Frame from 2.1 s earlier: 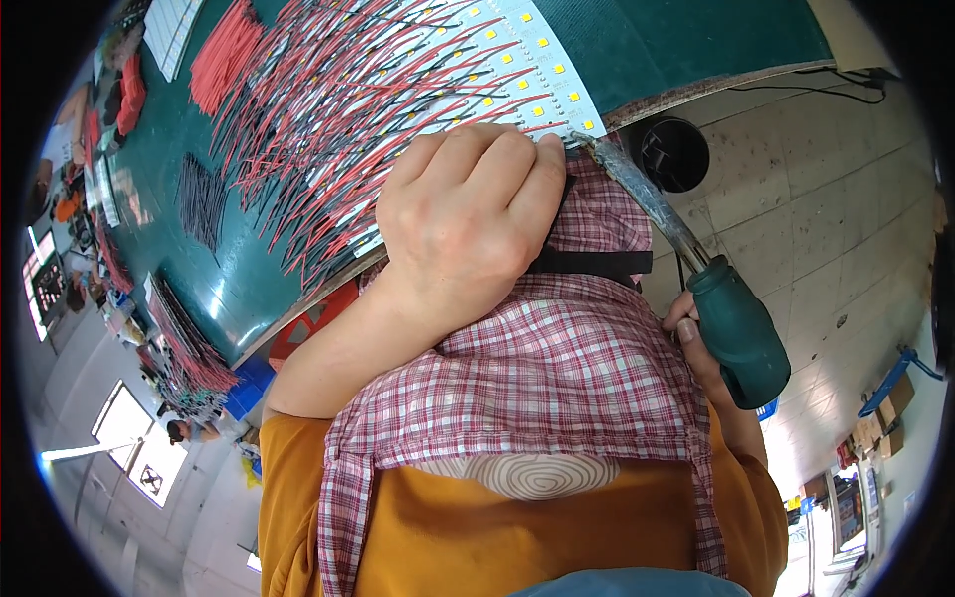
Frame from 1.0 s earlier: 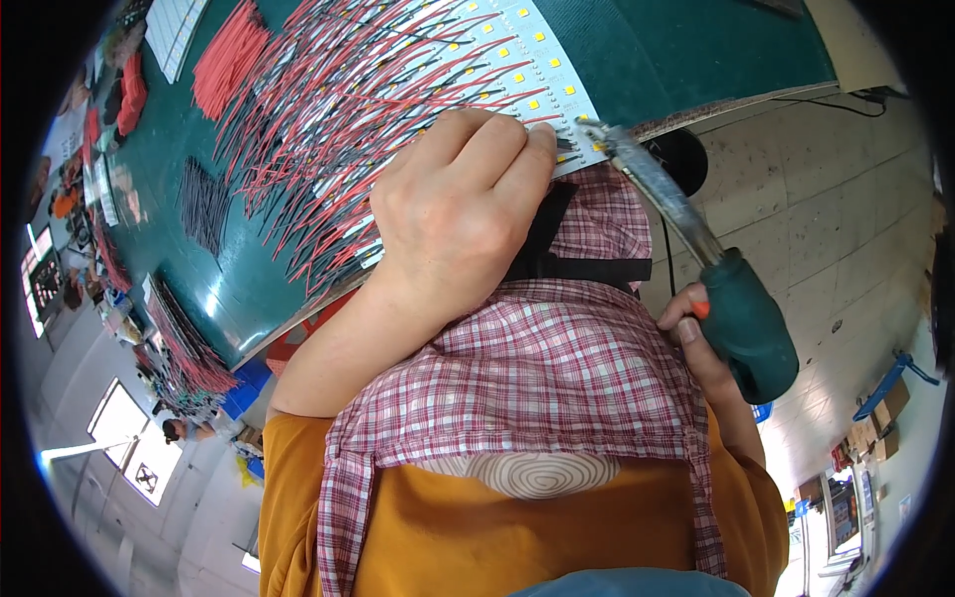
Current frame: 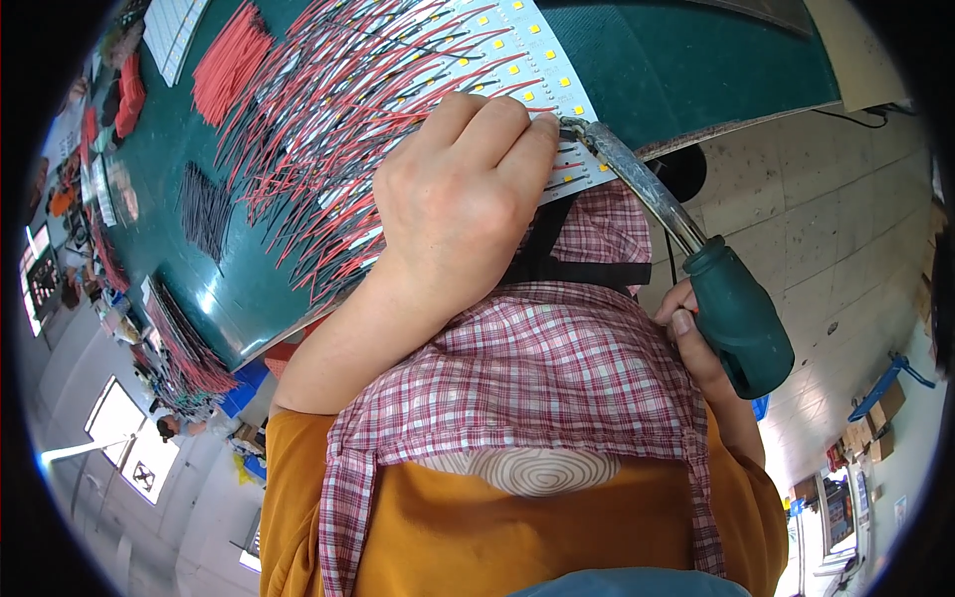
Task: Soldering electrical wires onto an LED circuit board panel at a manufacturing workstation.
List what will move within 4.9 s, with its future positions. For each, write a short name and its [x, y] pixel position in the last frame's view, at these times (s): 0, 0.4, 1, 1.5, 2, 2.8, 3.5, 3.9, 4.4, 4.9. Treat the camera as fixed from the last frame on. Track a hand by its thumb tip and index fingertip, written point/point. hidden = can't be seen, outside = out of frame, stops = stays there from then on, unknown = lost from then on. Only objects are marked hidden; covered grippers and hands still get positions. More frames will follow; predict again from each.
green soldering gun: [716, 269] [732, 266] [722, 263] [729, 259] [720, 246] [736, 246] [714, 234] [729, 231] [716, 218] [725, 210]
LED panel with red and black wires: [440, 90] [435, 91] [431, 90] [427, 94] [426, 100] [425, 101] [420, 107] [415, 112] stops
small bunch of black wires: [567, 133] [570, 138] [551, 115] [553, 121] [538, 88] [543, 95] [524, 74] [524, 79] [507, 58] [510, 60]
left hand: [527, 152]/[542, 125] [527, 160]/[540, 129] [511, 140]/[526, 107] [513, 145]/[524, 110] [498, 123]/[513, 88] [505, 129]/[516, 97] [485, 113]/[498, 79] [486, 120]/[497, 87] [468, 94]/[484, 63] [470, 102]/[482, 69]
right hand: [663, 308]/[662, 307] [675, 316]/[669, 310] [668, 309]/[661, 297] [669, 308]/[664, 303] [663, 299]/[659, 293] [669, 302]/[664, 281] [654, 288]/[650, 283] [663, 293]/[656, 289] [650, 278]/[644, 269] [658, 278]/[647, 270]

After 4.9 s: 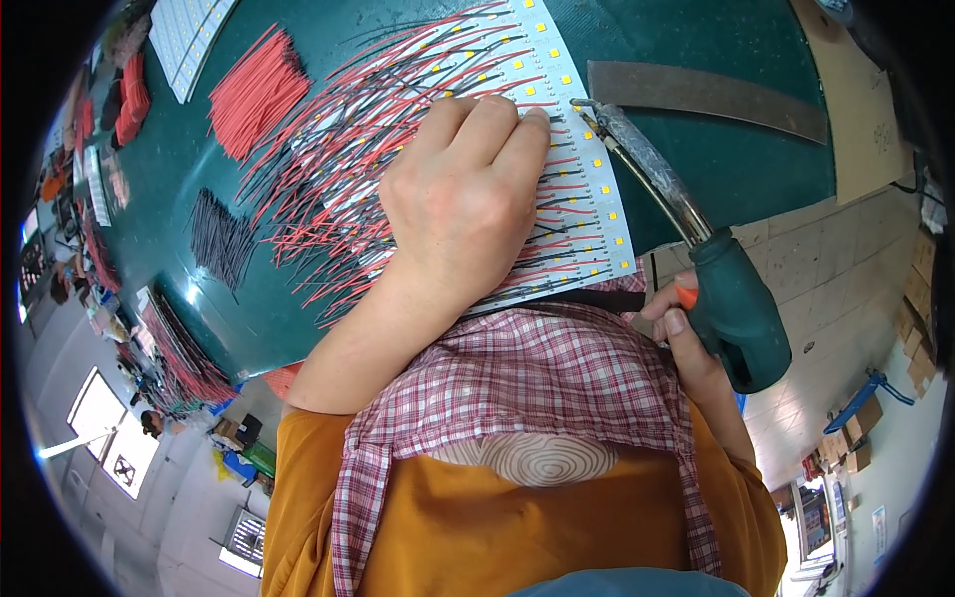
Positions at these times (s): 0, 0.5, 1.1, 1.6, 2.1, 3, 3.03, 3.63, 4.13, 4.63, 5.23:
green soldering gun: [721, 260] [713, 252] [716, 248] [745, 235] [723, 235] [723, 232] [723, 232] [715, 234] [729, 227] [742, 238] [782, 200]
LED panel with red and black wires: [454, 154] [450, 162] [452, 160] [476, 159] stops
small bunch of black wires: [557, 118] [546, 96] hidden hidden hidden hidden hidden hidden hidden hidden hidden
left hand: [515, 152]/[531, 124] [507, 130]/[527, 104] [509, 135]/[519, 114] [201, 193]/[197, 166] [196, 219]/[192, 206] [520, 108]/[533, 77] [521, 105]/[535, 76] [524, 106]/[539, 79] [497, 100]/[513, 71] [212, 234]/[204, 219] [393, 152]/[421, 106]
right hand: [659, 313]/[651, 307] [650, 302]/[646, 297] [661, 305]/[666, 267] [694, 283]/[701, 250] [666, 288]/[662, 269] [663, 284]/[657, 277] [663, 284]/[657, 277] [665, 288]/[660, 272] [672, 285]/[669, 258] [687, 284]/[694, 246] [722, 245]/[723, 196]

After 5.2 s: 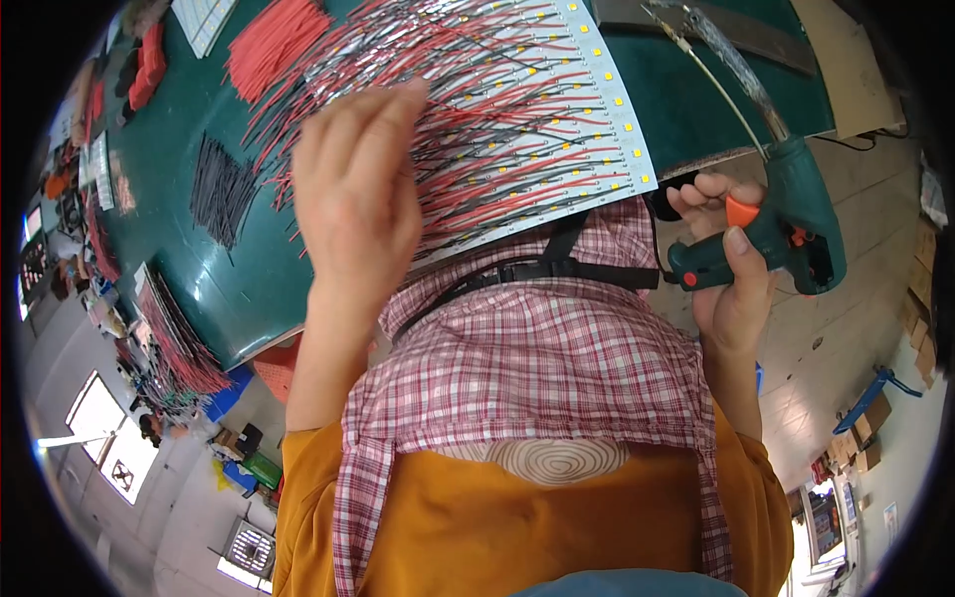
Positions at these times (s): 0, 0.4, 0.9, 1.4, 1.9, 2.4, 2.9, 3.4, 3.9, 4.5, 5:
green soldering gun: [789, 182] [781, 173] [779, 176] [855, 194] [831, 171] [813, 173] [805, 190] [814, 176] [795, 155] [795, 149] [793, 143]
LED panel with red and black wires: [485, 112] [485, 112] [488, 112] [155, 199] [94, 383] [167, 323] stops
single black wire: hidden hidden hidden hidden [362, 150] [362, 150] [270, 172] [267, 198] hidden hidden hidden
single red wire: hidden hidden hidden hidden [553, 50] [553, 50] [553, 50] [531, 26] hidden hidden hidden
left hand: [393, 138]/[422, 89] [468, 101]/[500, 39] [549, 246]/[556, 162] unknown
right hand: [731, 233]/[730, 183] [722, 231]/[722, 182] [724, 246]/[723, 195] [793, 244]/[795, 186] [779, 223]/[775, 166] [754, 234]/[753, 173] [746, 246]/[755, 189] [759, 229]/[768, 179] [739, 213]/[747, 166] [744, 206]/[752, 157] [739, 203]/[744, 153]

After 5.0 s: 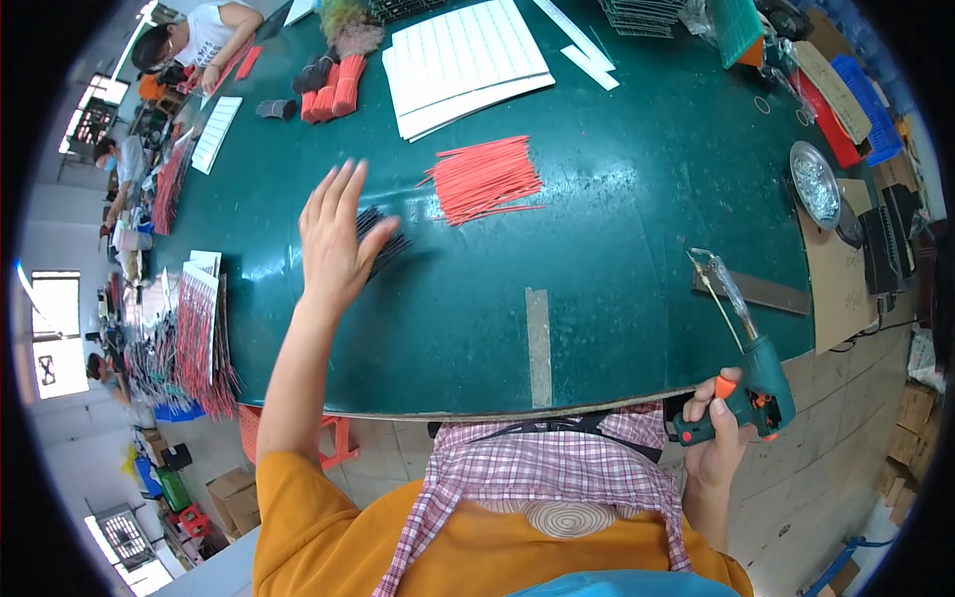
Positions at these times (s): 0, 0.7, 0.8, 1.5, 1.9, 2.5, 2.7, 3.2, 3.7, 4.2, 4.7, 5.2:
green soldering gun: [761, 361] [758, 342] [757, 343] [764, 347] [767, 356] [789, 383] [800, 377] [737, 270] [819, 303] [750, 395] [716, 412] [704, 405]
white LED panel: [466, 60] [466, 60] [466, 60] [456, 48] [419, 14] [570, 328] [592, 330] [596, 309] [600, 318] stops
flat metal bar: [752, 291] [752, 291] [752, 291] [752, 291] [752, 291] [752, 291] [752, 291] [710, 281] [735, 313] stops
small bunch of black wires: hidden hidden hidden hidden hidden hidden hidden hidden hidden [368, 211] [350, 192] [332, 210]
left hand: [397, 214]/[368, 161] [545, 64]/[520, 45] [530, 55]/[522, 38] [461, 99]/[440, 51] [400, 39]/[392, 37] [577, 412]/[604, 381] [594, 393]/[610, 326] [605, 361]/[597, 281] [399, 245]/[395, 216] [352, 217]/[352, 217] [340, 201]/[339, 196] [322, 210]/[322, 205]
right hand: [717, 402]/[727, 368] [716, 383]/[725, 353] [716, 385]/[725, 354] [721, 388]/[732, 359] [722, 397]/[734, 366] [739, 423]/[755, 386] [762, 390]/[782, 357] [753, 305]/[753, 267] [784, 335]/[792, 303] [701, 427]/[720, 401] [663, 442]/[685, 413] [660, 438]/[668, 414]

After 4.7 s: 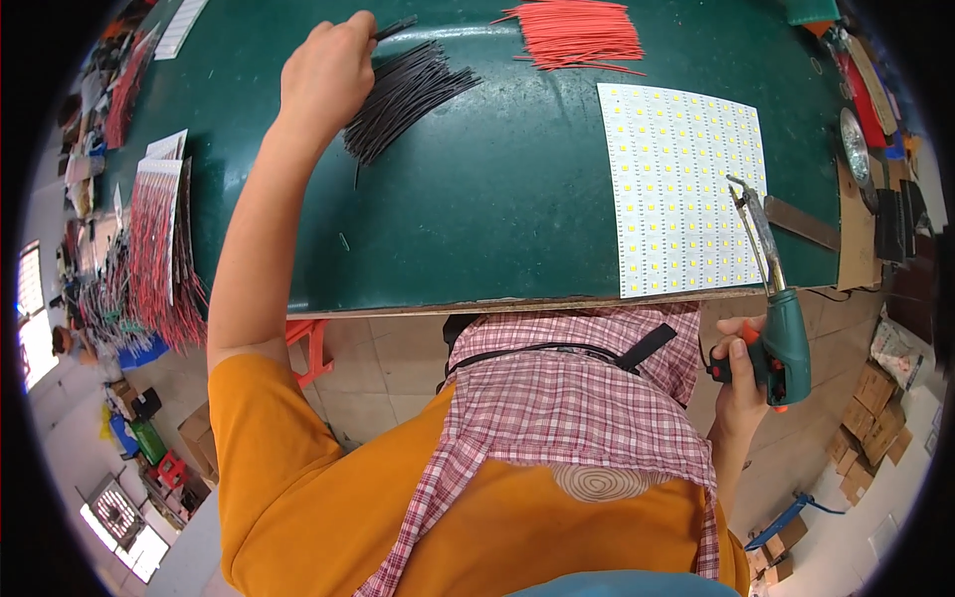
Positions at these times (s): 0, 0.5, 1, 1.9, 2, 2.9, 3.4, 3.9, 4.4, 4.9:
green soldering gun: [783, 313] [768, 307] [765, 311] [782, 292] [783, 291] [768, 305] [715, 350] [706, 357] [711, 356] [703, 345]
small bunch of black wires: [388, 31] [356, 55] [355, 58] hidden hidden hidden hidden hidden hidden hidden
small bunch of red wires: hidden hidden hidden hidden hidden [500, 73] [590, 266] [603, 267] [601, 266] [602, 250]
left hand: [374, 41]/[371, 37] [345, 53]/[344, 49] [343, 62]/[339, 59] outside outside [497, 131]/[483, 122] [561, 254]/[589, 244] [583, 270]/[595, 258] [585, 269]/[593, 263] [571, 251]/[593, 245]
right hand: [735, 338]/[752, 312] [726, 336]/[733, 312] [725, 336]/[733, 314] [741, 322]/[749, 297] [740, 322]/[748, 297] [721, 339]/[731, 309] [677, 382]/[683, 352] [665, 392]/[668, 376] [666, 394]/[669, 379] [660, 384]/[661, 371]

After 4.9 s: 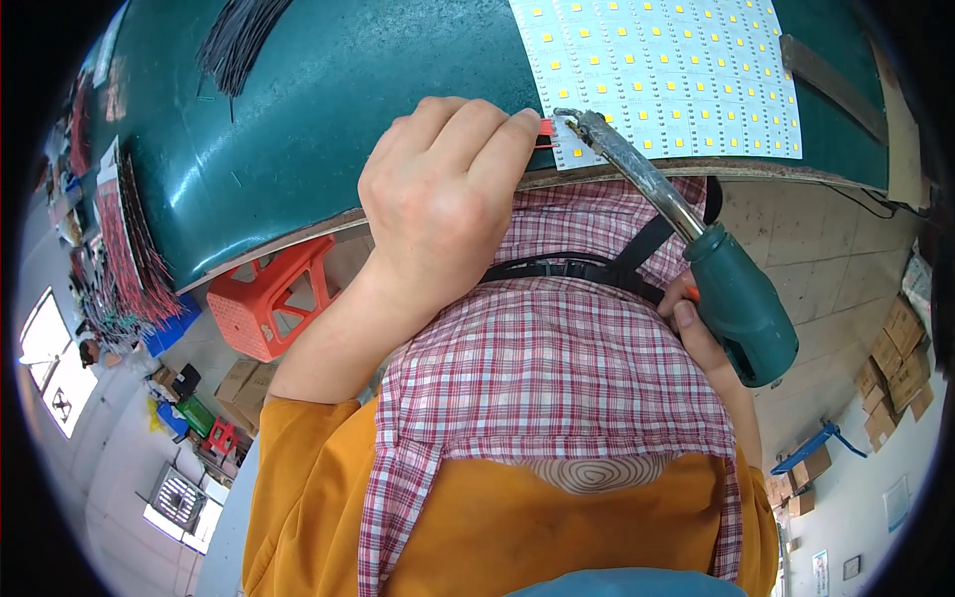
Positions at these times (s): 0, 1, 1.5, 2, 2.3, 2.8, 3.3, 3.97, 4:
green soldering gun: [718, 257] [715, 241] [731, 248] [721, 228] [711, 232] [721, 218] [722, 213] [713, 205] [713, 204]
small bunch of red wires: [543, 127] [529, 106] [536, 111] [526, 87] [531, 90] [519, 78] [526, 72] [523, 51] [522, 51]
left hand: [500, 134]/[526, 122] [498, 128]/[514, 102] [503, 131]/[515, 110] [488, 105]/[508, 84] [495, 109]/[510, 86] [486, 94]/[505, 75] [484, 88]/[509, 69] [486, 74]/[504, 51] [486, 75]/[504, 52]
right hand: [661, 305]/[662, 289] [660, 293]/[656, 286] [667, 299]/[665, 283] [664, 283]/[658, 274] [661, 286]/[661, 272] [668, 275]/[664, 273] [663, 272]/[660, 271] [659, 262]/[653, 262] [660, 262]/[654, 261]

